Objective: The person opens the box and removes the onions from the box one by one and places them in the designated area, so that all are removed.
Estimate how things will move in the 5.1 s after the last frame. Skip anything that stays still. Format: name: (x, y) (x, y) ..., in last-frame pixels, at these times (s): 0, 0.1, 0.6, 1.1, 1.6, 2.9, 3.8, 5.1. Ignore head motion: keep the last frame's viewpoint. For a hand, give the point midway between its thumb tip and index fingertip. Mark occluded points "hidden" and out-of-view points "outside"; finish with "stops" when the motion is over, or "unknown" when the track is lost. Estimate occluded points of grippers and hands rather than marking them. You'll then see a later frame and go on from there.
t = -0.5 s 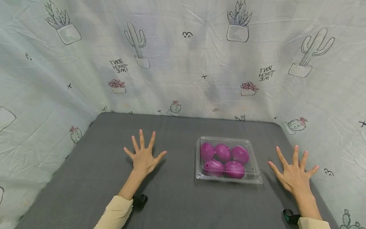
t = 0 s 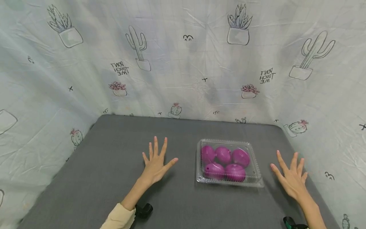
left hand: (169, 149) (174, 150) (194, 158) (198, 169) (198, 169) (198, 168) (199, 169) (202, 168)
right hand: (276, 160) (274, 160) (260, 161) (254, 167) (252, 174) (250, 173) (250, 174) (252, 172)

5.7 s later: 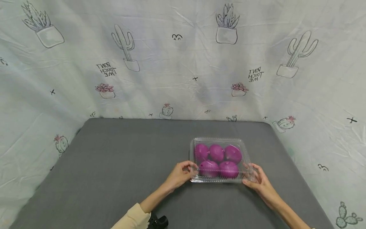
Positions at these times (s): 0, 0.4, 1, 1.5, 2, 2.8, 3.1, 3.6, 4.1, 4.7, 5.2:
purple onion: (202, 153) (202, 153) (202, 153) (202, 153) (202, 153) (202, 153) (202, 153) (202, 153) (203, 153) (205, 159) (207, 162)
left hand: (197, 172) (193, 170) (192, 167) (195, 169) (194, 168) (196, 159) (196, 147) (201, 146) (207, 148) (209, 160) (214, 165)
right hand: (247, 175) (246, 177) (247, 180) (248, 168) (248, 176) (252, 184) (252, 184) (253, 181) (253, 181) (257, 183) (258, 183)

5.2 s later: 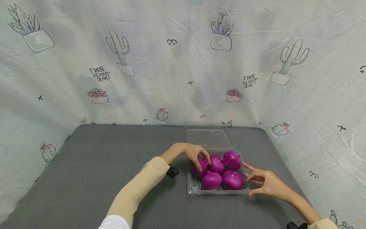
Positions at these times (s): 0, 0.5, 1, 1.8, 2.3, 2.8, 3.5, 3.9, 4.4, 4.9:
purple onion: (200, 166) (200, 159) (198, 150) (188, 147) (179, 156) (175, 151) (172, 130) (173, 125) (173, 126) (173, 132)
left hand: (204, 170) (205, 158) (198, 150) (193, 150) (183, 160) (179, 154) (175, 132) (175, 125) (176, 125) (175, 132)

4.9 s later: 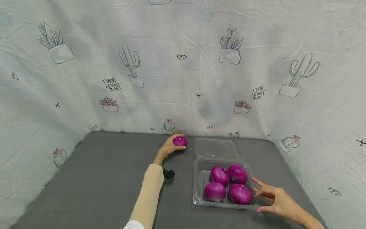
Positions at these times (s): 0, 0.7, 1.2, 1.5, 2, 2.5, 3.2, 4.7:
left hand: (183, 142) (178, 144) (177, 143) (175, 141) (167, 143) (167, 146) (173, 156) (215, 183)

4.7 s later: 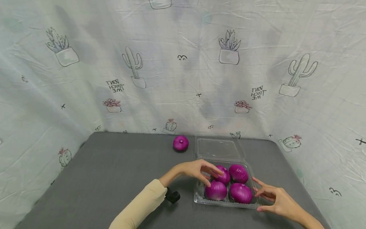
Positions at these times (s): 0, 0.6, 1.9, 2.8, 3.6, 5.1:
purple onion: (216, 191) (210, 190) (212, 186) (215, 171) (214, 182) (182, 192)
left hand: (215, 182) (216, 180) (216, 190) (221, 175) (216, 182) (185, 198)

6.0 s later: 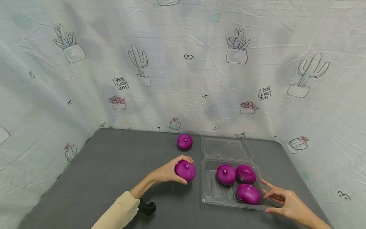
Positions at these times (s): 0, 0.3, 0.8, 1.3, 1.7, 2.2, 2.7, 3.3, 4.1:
left hand: (187, 174) (187, 168) (187, 168) (184, 169) (184, 169) (182, 168) (181, 168) (178, 160) (188, 158)

